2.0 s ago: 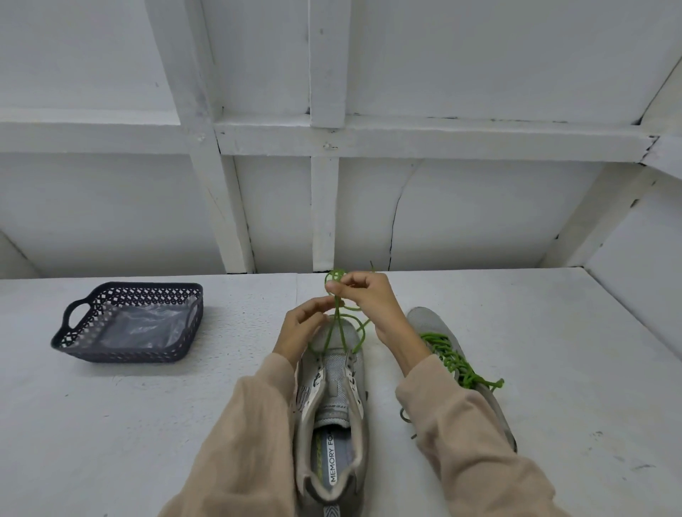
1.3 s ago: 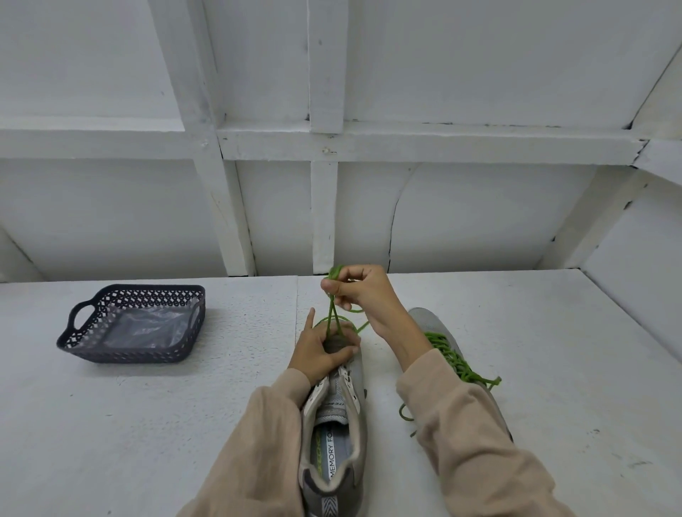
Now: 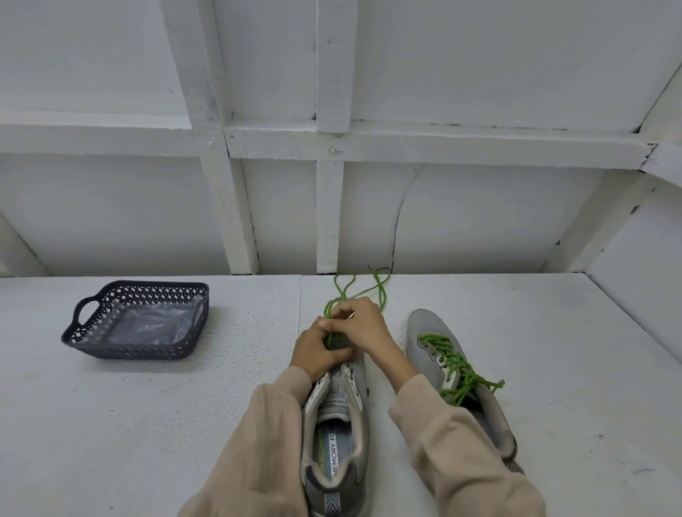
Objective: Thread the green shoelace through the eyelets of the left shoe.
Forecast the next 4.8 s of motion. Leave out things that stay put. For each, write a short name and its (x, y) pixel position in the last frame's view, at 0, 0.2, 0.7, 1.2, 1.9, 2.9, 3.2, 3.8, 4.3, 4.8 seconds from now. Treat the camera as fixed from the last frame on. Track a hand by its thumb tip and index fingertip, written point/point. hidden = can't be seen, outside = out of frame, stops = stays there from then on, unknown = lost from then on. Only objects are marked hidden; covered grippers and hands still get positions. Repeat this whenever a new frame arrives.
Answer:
green shoelace: (341, 298) (339, 298) (337, 301) (348, 311) (348, 312) (338, 329) (357, 330) (345, 339) (334, 347) (343, 343)
left hand: (355, 349)/(344, 326) (357, 350)/(349, 327) (360, 346)/(354, 323) (351, 318)/(345, 312) (343, 304)/(343, 298) (263, 346)/(256, 348) (298, 302)/(302, 287) (315, 317)/(316, 314) (270, 335)/(260, 311) (313, 320)/(315, 316)
right hand: (315, 323)/(328, 323) (320, 322)/(334, 321) (324, 304)/(337, 304) (344, 291)/(356, 295) (366, 281)/(380, 280) (389, 328)/(398, 338) (390, 318)/(387, 321) (372, 326)/(364, 328) (372, 321)/(369, 317) (368, 309)/(364, 310)

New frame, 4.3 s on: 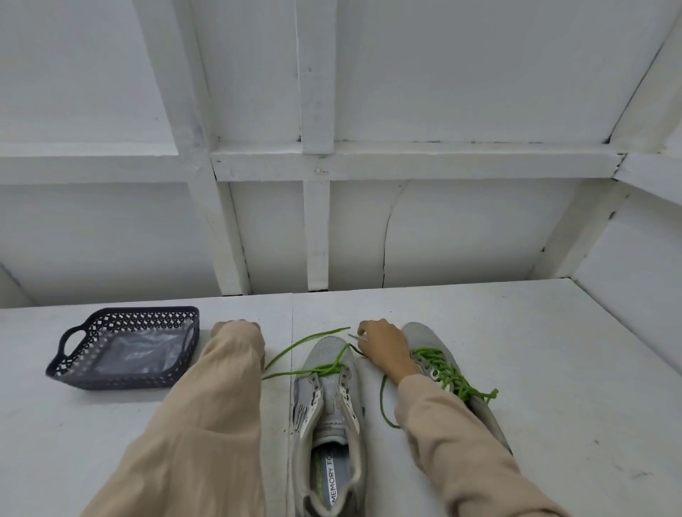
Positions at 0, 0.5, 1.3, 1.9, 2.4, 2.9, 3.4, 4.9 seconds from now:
green shoelace: (328, 365) (336, 361) (334, 363) (329, 359) (329, 363) (337, 359) (332, 344) (332, 352)
left hand: (262, 356)/(251, 332) (306, 338)/(308, 334) (293, 324)/(301, 333) (251, 321)/(256, 323) (321, 333)/(325, 320) (294, 303)/(295, 304) (182, 310)/(183, 312) (298, 350)/(302, 357)
right hand: (365, 337)/(362, 333) (360, 325)/(356, 326) (340, 352)/(337, 348) (338, 336)/(334, 334) (325, 337)/(323, 333) (344, 305)/(341, 297) (378, 322)/(374, 304) (352, 336)/(339, 333)

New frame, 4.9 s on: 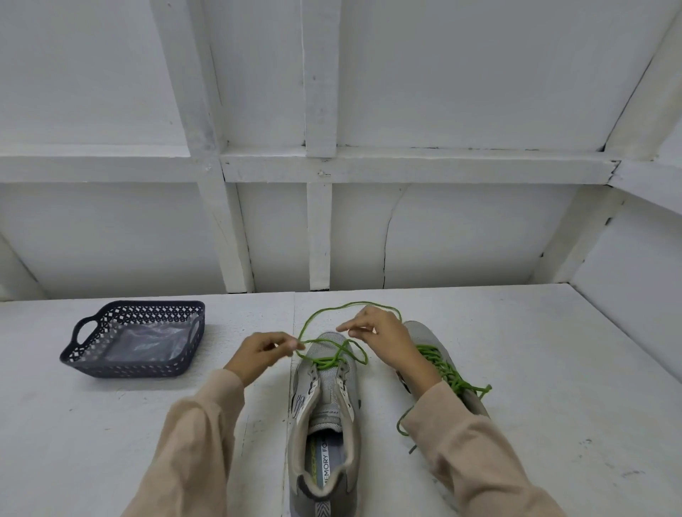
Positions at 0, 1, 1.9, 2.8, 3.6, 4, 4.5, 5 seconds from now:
left hand: (298, 343)/(302, 349) (310, 368)/(308, 371) (312, 376)/(313, 372) (304, 350)/(322, 336) (302, 344)/(302, 336) (296, 297)/(292, 280) (290, 339)/(303, 312) (292, 356)/(303, 349)
right hand: (350, 331)/(338, 328) (358, 367)/(349, 364) (345, 373)/(342, 362) (366, 348)/(346, 339) (346, 314)/(329, 302) (375, 339)/(365, 334) (357, 344)/(359, 344) (359, 361)/(354, 361)

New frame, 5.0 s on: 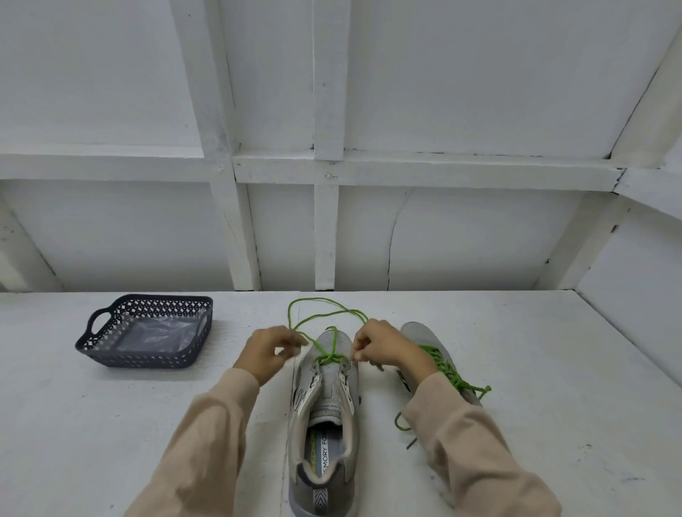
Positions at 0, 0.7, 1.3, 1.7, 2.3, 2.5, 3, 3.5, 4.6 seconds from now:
green shoelace: (328, 336) (336, 312) (327, 302) (329, 296) (321, 279) (311, 284) (333, 303) (330, 312) (323, 307)
left hand: (295, 352)/(306, 345) (332, 285)/(345, 287) (313, 243)/(332, 247) (332, 271)/(339, 293) (299, 185)/(317, 196) (291, 182)/(311, 191) (306, 244)/(329, 280) (323, 299)/(325, 301) (292, 304)/(294, 303)
right hand: (360, 358)/(355, 359) (333, 248)/(330, 244) (313, 294)/(313, 307) (334, 224)/(329, 235) (313, 310)/(312, 314) (316, 355)/(314, 362) (315, 282)/(309, 289) (328, 266)/(321, 266) (402, 224)/(399, 230)

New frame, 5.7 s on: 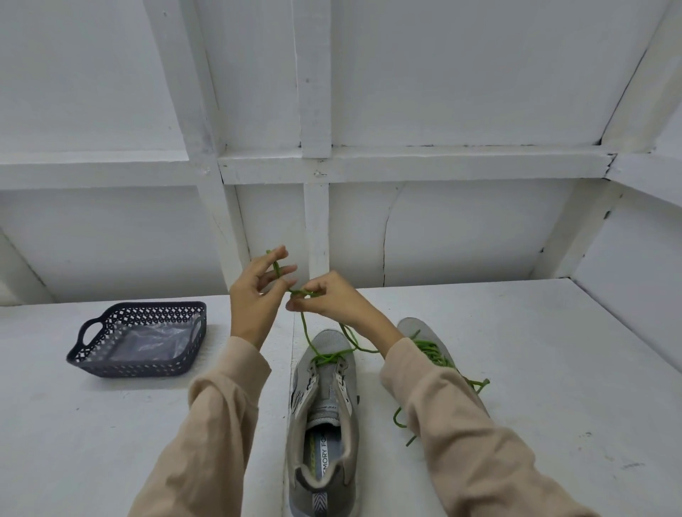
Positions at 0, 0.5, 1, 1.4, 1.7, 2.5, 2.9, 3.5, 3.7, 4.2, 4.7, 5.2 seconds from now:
green shoelace: (318, 320) (315, 312) (339, 303) (319, 321) (321, 342) (333, 314) (340, 314) (329, 322) (322, 326) stops
left hand: (285, 281)/(284, 249) (281, 282)/(277, 267) (252, 346)/(254, 347) (250, 329)/(261, 334) (281, 298)/(295, 302) (332, 317)/(340, 326) (358, 327)/(363, 337) (315, 296)/(325, 301) (299, 314)/(297, 303) (284, 328)/(280, 315) (297, 337)/(295, 322) (301, 355)/(291, 338)
right hand: (284, 304)/(290, 307) (281, 288)/(293, 294) (344, 226)/(349, 232) (319, 266)/(330, 259) (272, 296)/(288, 321) (308, 264)/(300, 269) (332, 263)/(327, 264) (356, 362)/(361, 358) (353, 355)/(353, 345) (349, 360)/(353, 349) (346, 363)/(353, 354) (339, 370)/(350, 356)

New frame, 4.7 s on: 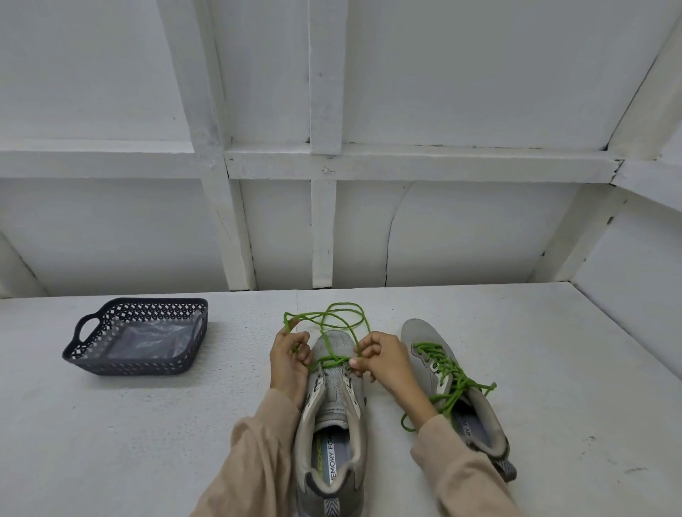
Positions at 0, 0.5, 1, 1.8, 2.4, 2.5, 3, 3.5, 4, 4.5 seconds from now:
green shoelace: (328, 328) (328, 329) (326, 326) (327, 324) (333, 325) (333, 324) (337, 319) (341, 325) (335, 314) (339, 337)
left hand: (303, 337)/(301, 322) (307, 355)/(295, 338) (329, 368)/(325, 361) (316, 359)/(324, 355) (328, 361)/(314, 339) (328, 363)/(318, 341) (341, 364)/(337, 338) (350, 356)/(348, 357) (344, 354)/(345, 360) (348, 353)/(349, 346)
right hand: (352, 365)/(359, 355) (345, 371)/(356, 357) (329, 358)/(357, 372) (344, 354)/(337, 347) (331, 364)/(330, 349) (332, 366)/(329, 350) (336, 356)/(333, 349) (333, 281)/(331, 278) (337, 235)/(338, 212) (327, 344)/(354, 349)

